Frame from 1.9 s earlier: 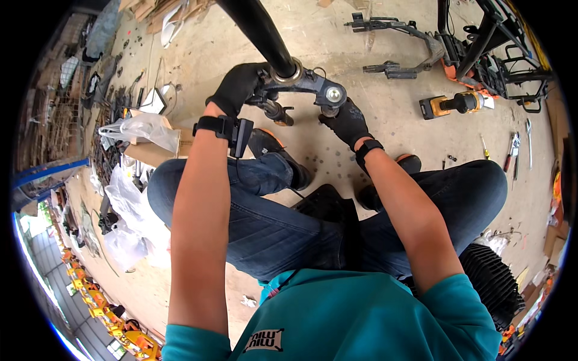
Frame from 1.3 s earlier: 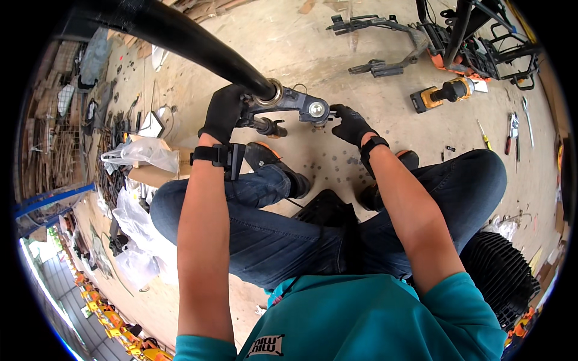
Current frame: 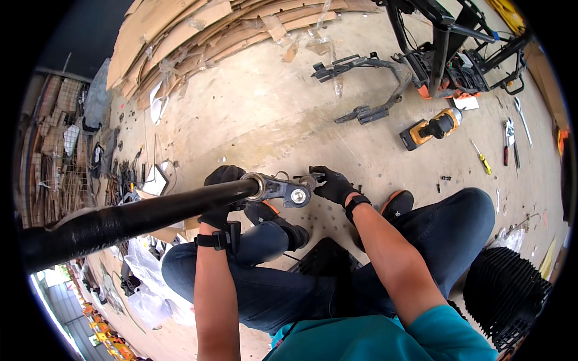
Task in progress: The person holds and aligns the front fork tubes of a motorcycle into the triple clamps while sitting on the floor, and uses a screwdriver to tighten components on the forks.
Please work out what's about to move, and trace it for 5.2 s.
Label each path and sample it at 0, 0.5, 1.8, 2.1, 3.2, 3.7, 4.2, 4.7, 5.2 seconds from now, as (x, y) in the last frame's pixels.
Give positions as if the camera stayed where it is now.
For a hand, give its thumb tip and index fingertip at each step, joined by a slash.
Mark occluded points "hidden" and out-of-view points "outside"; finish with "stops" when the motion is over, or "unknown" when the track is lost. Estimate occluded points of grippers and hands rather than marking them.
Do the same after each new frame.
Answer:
motorcycle front fork assembly with black steering stem: (256, 187) (264, 192) (240, 183) (240, 189) (276, 167) (321, 164) (338, 168) (334, 181) (338, 183)
left hand: (242, 179)/(241, 178) (235, 169)/(232, 181) (133, 350)/(40, 221) (159, 349)/(35, 178) (245, 181)/(256, 178) (278, 192)/(290, 179) (247, 192)/(250, 184) (243, 194)/(243, 184) (245, 196)/(243, 184)
right hand: (315, 190)/(313, 168) (308, 200)/(306, 172) (324, 218)/(315, 178) (310, 206)/(304, 180) (305, 194)/(306, 171) (349, 179)/(348, 164) (355, 188)/(346, 169) (347, 201)/(343, 167) (346, 198)/(343, 168)

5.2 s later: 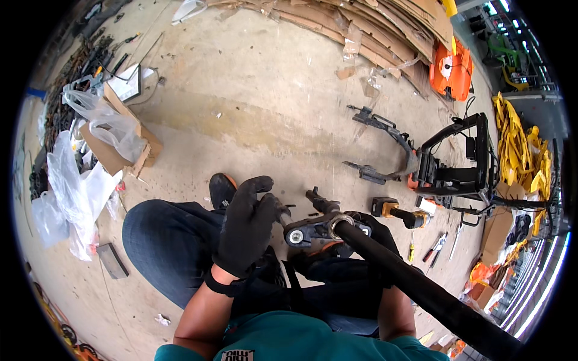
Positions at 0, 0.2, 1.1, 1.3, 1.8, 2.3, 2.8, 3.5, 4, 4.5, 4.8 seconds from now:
motorcycle front fork assembly with black steering stem: (340, 227) (340, 228) (337, 207) (335, 206) (325, 201) (312, 195) (316, 197) (300, 190) (284, 206) (300, 201) (313, 194)
left hand: (270, 201)/(270, 184) (289, 215)/(285, 193) (300, 237)/(302, 198) (299, 238)/(303, 203) (297, 230)/(298, 204) (301, 232)/(306, 201) (299, 229)/(305, 202) (304, 225)/(292, 207) (300, 224)/(301, 216) (301, 234)/(306, 221) (268, 148)/(269, 137)
right hand: (344, 244)/(349, 216) (343, 245)/(349, 217) (347, 233)/(354, 211) (346, 231)/(355, 206) (344, 231)/(356, 196) (332, 230)/(340, 201) (345, 232)/(355, 203) (332, 211)/(347, 173) (301, 203)/(297, 169) (291, 242)/(307, 215) (300, 234)/(314, 214)

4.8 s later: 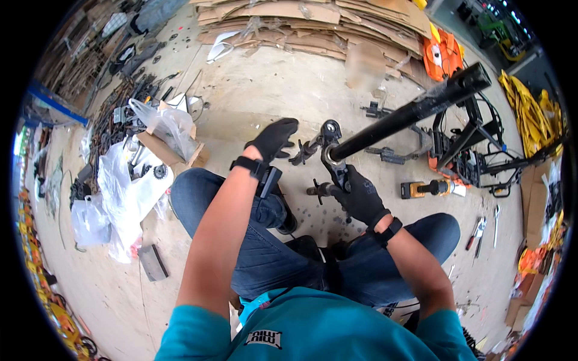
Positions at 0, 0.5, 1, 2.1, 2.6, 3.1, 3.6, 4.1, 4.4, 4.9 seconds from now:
motorcycle front fork assembly with black steering stem: (335, 154) (332, 167) (342, 185) (355, 195) (353, 185) (355, 186) (353, 182) (348, 183) (346, 184) (351, 182)
left hand: (296, 124)/(297, 123) (305, 118)/(313, 145) (308, 157)/(312, 172) (313, 166)/(320, 181) (310, 154)/(318, 165) (315, 155)/(319, 156) (317, 151)/(318, 159) (313, 155)/(313, 156) (312, 155)/(312, 157) (318, 150)/(322, 158)
right hand: (329, 189)/(339, 175) (342, 193)/(340, 168) (351, 192)/(340, 168) (359, 195)/(356, 181) (357, 192)/(354, 181) (359, 193)/(356, 182) (358, 193)/(355, 181) (348, 199)/(343, 167) (341, 202)/(335, 167) (342, 202)/(341, 174)

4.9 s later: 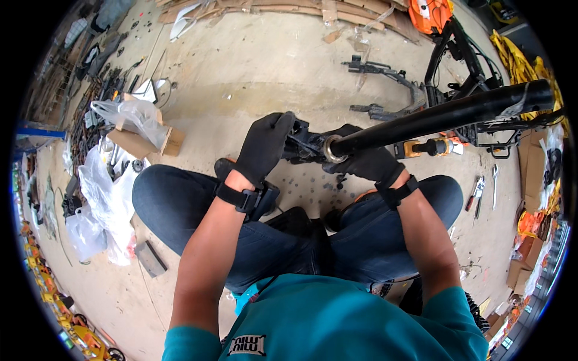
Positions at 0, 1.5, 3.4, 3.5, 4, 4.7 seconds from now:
motorcycle front fork assembly with black steering stem: (336, 149) (337, 152) (310, 134) (318, 138) (300, 123) (320, 133)
left hand: (292, 116)/(298, 124) (290, 148)/(303, 127) (274, 133)/(274, 118) (276, 133)/(278, 122) (275, 119)/(271, 113) (283, 117)/(281, 108)
right hand: (327, 172)/(324, 140) (332, 169)/(328, 147) (304, 159)/(300, 135) (312, 161)/(308, 137) (300, 149)/(299, 125) (307, 152)/(303, 139)

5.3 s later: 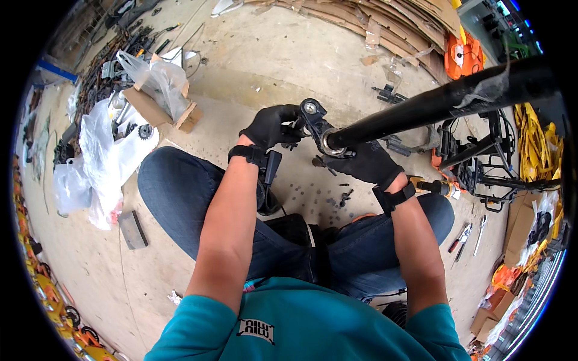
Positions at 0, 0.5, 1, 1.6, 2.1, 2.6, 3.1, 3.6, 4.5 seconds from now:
motorcycle front fork assembly with black steering stem: (333, 141) (317, 144) (307, 142) (325, 141) (335, 150) (341, 167) (340, 177) (343, 176) (351, 181)
left hand: (299, 107)/(308, 112) (311, 99)/(313, 111) (300, 108)/(307, 113) (320, 105)/(328, 122) (311, 107)/(320, 125) (316, 128)/(322, 142) (307, 133)/(305, 127) (309, 145)/(306, 140) (305, 152)/(304, 150)
right hand: (327, 161)/(328, 139) (355, 178)/(348, 140) (328, 163)/(331, 145) (342, 159)/(346, 136) (362, 177)/(365, 142) (366, 181)/(367, 154) (364, 188)/(368, 158) (366, 185)/(374, 157) (375, 184)/(379, 154)

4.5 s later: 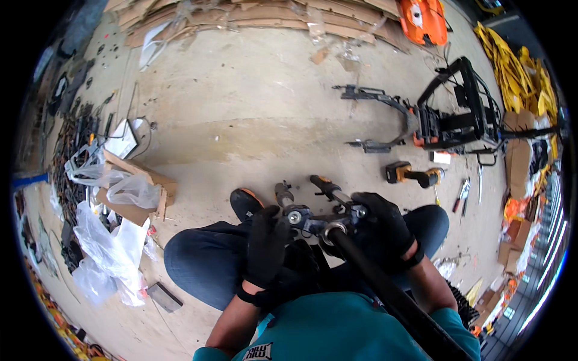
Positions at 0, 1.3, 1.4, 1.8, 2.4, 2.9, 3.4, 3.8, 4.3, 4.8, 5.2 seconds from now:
motorcycle front fork assembly with black steering stem: (334, 233) (327, 218) (322, 213) (308, 214) (313, 219) (302, 222) (307, 220) (306, 221) (307, 217) (314, 212) (316, 211)
left hand: (284, 221)/(282, 213) (287, 208)/(287, 188) (285, 203)/(287, 184) (292, 203)/(286, 196) (310, 205)/(299, 192) (312, 200)/(298, 181) (284, 184)/(289, 181) (270, 187)/(282, 184) (268, 187)/(279, 182) (270, 183)/(277, 181) (268, 183)/(274, 180)
right hand: (359, 224)/(356, 196) (352, 214)/(355, 186) (349, 212)/(353, 184) (339, 213)/(343, 194) (355, 214)/(358, 207) (338, 206)/(342, 187) (334, 203)/(337, 179) (336, 201)/(334, 180) (340, 201)/(337, 181) (364, 201)/(349, 179) (362, 201)/(346, 182)

